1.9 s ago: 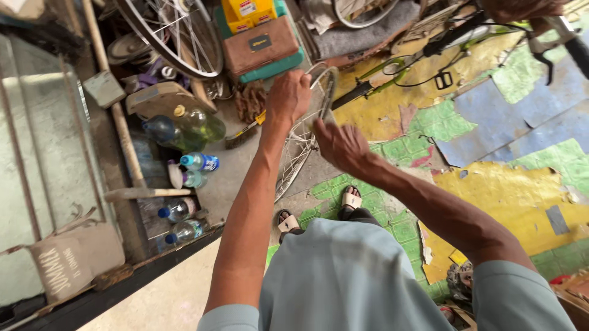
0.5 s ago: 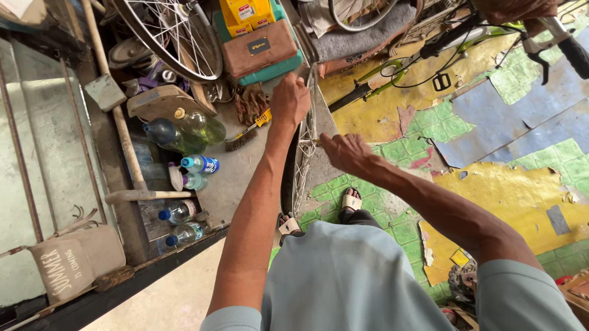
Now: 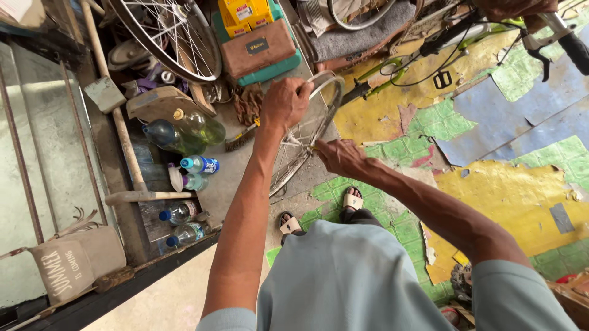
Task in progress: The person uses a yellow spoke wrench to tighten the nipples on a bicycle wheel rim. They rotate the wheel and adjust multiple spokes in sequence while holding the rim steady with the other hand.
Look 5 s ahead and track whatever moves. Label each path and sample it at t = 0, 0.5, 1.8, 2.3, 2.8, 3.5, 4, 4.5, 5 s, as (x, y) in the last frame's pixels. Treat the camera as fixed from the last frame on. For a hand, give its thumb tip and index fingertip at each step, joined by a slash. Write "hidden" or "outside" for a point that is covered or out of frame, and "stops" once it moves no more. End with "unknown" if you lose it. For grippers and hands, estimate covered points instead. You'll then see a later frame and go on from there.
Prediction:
yellow-handled wrench: (315, 148) (316, 146) (307, 158) (311, 155) (300, 157) (315, 155) stops
left hand: (313, 80)/(305, 91) (320, 92)/(312, 96) (314, 81)/(303, 97) (314, 82)/(305, 97) (315, 79)/(307, 93) (301, 77)/(299, 89) (296, 76)/(292, 89) (299, 74)/(295, 86) (296, 74)/(297, 91)
right hand: (313, 149)/(320, 149) (313, 146)/(317, 147) (303, 161)/(307, 165) (307, 156)/(308, 157) (302, 164)/(305, 169) (309, 159)/(311, 163) (313, 159)/(318, 162) stops

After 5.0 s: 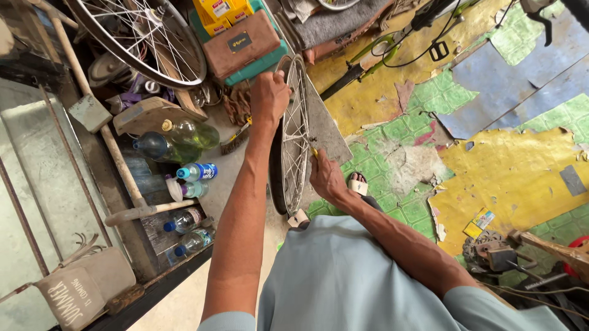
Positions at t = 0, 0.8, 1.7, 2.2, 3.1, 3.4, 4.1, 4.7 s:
yellow-handled wrench: (316, 154) (315, 159) (312, 164) (304, 145) (309, 146) (314, 144) (324, 143) (320, 144)
left hand: (282, 70)/(286, 87) (302, 84)/(296, 98) (316, 85)/(307, 98) (320, 84)/(311, 98) (323, 89)/(316, 104) (325, 85)/(315, 100) (325, 85)/(317, 103) (325, 81)/(317, 97)
right hand: (314, 157)/(318, 160) (314, 163)/(320, 165) (314, 166)/(322, 163) (316, 147)/(316, 140) (321, 147)/(325, 143) (326, 144)/(329, 140) (334, 143)/(335, 139) (330, 143)/(334, 141)

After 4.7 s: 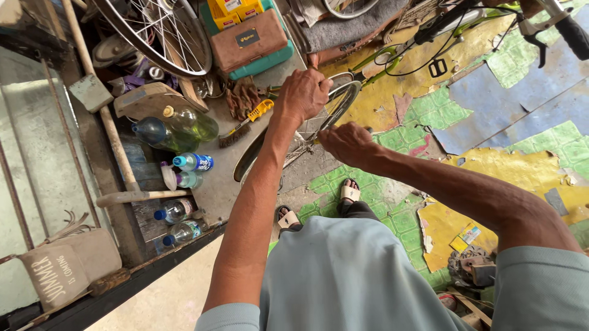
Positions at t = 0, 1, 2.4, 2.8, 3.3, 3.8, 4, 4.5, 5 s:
yellow-handled wrench: (318, 141) (325, 143) (329, 150) (320, 161) (315, 163) stops
left hand: (330, 78)/(320, 92) (316, 70)/(309, 83) (301, 68)/(300, 84) (288, 71)/(293, 86) stops
right hand: (329, 141)/(333, 138) (331, 147)/(335, 143) (323, 152)/(328, 157) (317, 154)/(314, 162) (312, 152)/(309, 166) stops

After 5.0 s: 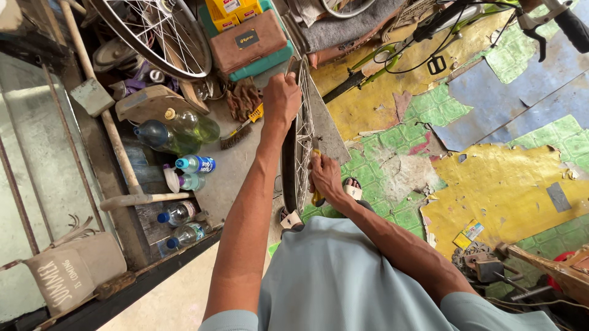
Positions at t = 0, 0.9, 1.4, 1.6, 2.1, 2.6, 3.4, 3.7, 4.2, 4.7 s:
small silver spoked bicycle wheel: (297, 137) (297, 139) (295, 142) (293, 142) (295, 140) (298, 142) (302, 140) (302, 140) (307, 141) (317, 142)
yellow-handled wrench: (317, 161) (315, 163) (319, 161) (312, 161) (313, 163) (331, 152) (327, 140) (327, 142) (332, 153) (332, 153)
left hand: (291, 71)/(290, 86) (292, 73)/(291, 88) (291, 78)/(293, 96) (291, 78)/(293, 96) (288, 76)/(291, 91) (313, 87)/(307, 102) (337, 101)/(323, 111) (336, 97)/(321, 111) (336, 83)/(322, 96) (329, 80)/(325, 88)
right hand: (314, 152)/(309, 167) (314, 153)/(309, 169) (312, 156)/(313, 158) (310, 157)/(307, 169) (309, 156)/(306, 169) (329, 154)/(336, 154) (333, 145)/(321, 138) (335, 151)/(322, 139) (335, 161)/(332, 156) (343, 164)/(342, 161)

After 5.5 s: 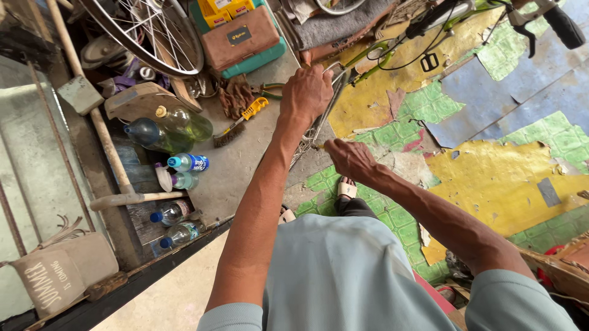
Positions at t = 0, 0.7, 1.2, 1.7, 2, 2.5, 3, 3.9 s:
small silver spoked bicycle wheel: (307, 134) (293, 137) (291, 136) (294, 134) stops
yellow-handled wrench: (324, 147) (317, 143) (316, 153) (310, 162) (320, 165) (311, 161) (313, 152) (315, 157)
left hand: (329, 71)/(321, 80) (323, 82)/(313, 93) (318, 79)/(308, 95) (321, 73)/(310, 89) (316, 72)/(307, 89) (313, 66)/(306, 77) stops
right hand: (332, 150)/(332, 149) (323, 147)/(316, 145) (317, 158)/(321, 159) (307, 158)/(305, 172) (316, 164)/(316, 175) (308, 163)/(312, 172) (310, 160)/(313, 166) (311, 161)/(315, 163)

